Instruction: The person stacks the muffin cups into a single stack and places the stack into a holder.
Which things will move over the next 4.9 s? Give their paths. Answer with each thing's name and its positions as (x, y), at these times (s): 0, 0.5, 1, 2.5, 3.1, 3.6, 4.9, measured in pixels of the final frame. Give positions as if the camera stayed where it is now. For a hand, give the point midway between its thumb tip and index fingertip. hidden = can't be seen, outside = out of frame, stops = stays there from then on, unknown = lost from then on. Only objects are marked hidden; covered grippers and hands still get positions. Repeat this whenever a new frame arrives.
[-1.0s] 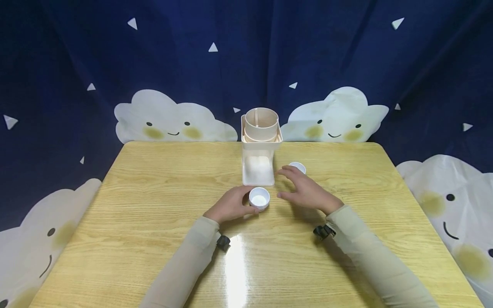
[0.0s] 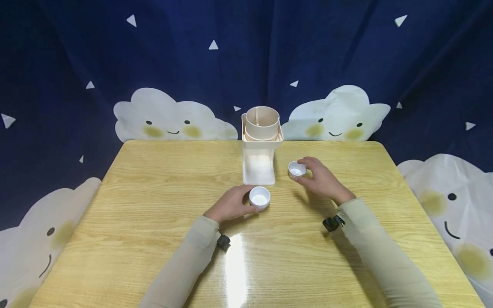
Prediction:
white patterned muffin cup: (297, 170) (297, 171) (297, 171) (297, 171) (299, 171) (292, 173) (271, 183)
right hand: (299, 170) (302, 169) (300, 167) (301, 170) (302, 170) (296, 171) (273, 182)

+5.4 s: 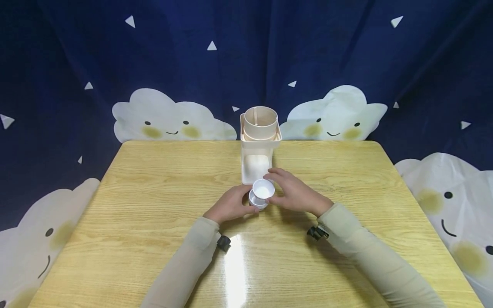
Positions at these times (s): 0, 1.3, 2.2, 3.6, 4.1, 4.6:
white patterned muffin cup: (257, 202) (259, 201) (237, 196) (231, 195) stops
white patterned muffin cup: (263, 191) (259, 197) (237, 192) (231, 192) stops
left hand: (262, 199) (263, 200) (238, 198) (234, 196) stops
right hand: (267, 190) (274, 186) (280, 185) (261, 182) stops

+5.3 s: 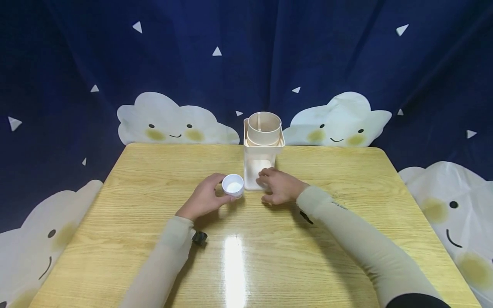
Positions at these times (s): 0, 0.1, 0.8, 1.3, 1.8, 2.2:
white patterned muffin cup: (233, 188) (231, 186) (220, 168) (223, 160) (224, 126) (242, 110)
white patterned muffin cup: (233, 185) (231, 183) (220, 165) (223, 157) (224, 122) (242, 106)
left hand: (236, 190) (234, 187) (221, 169) (223, 161) (223, 128) (239, 113)

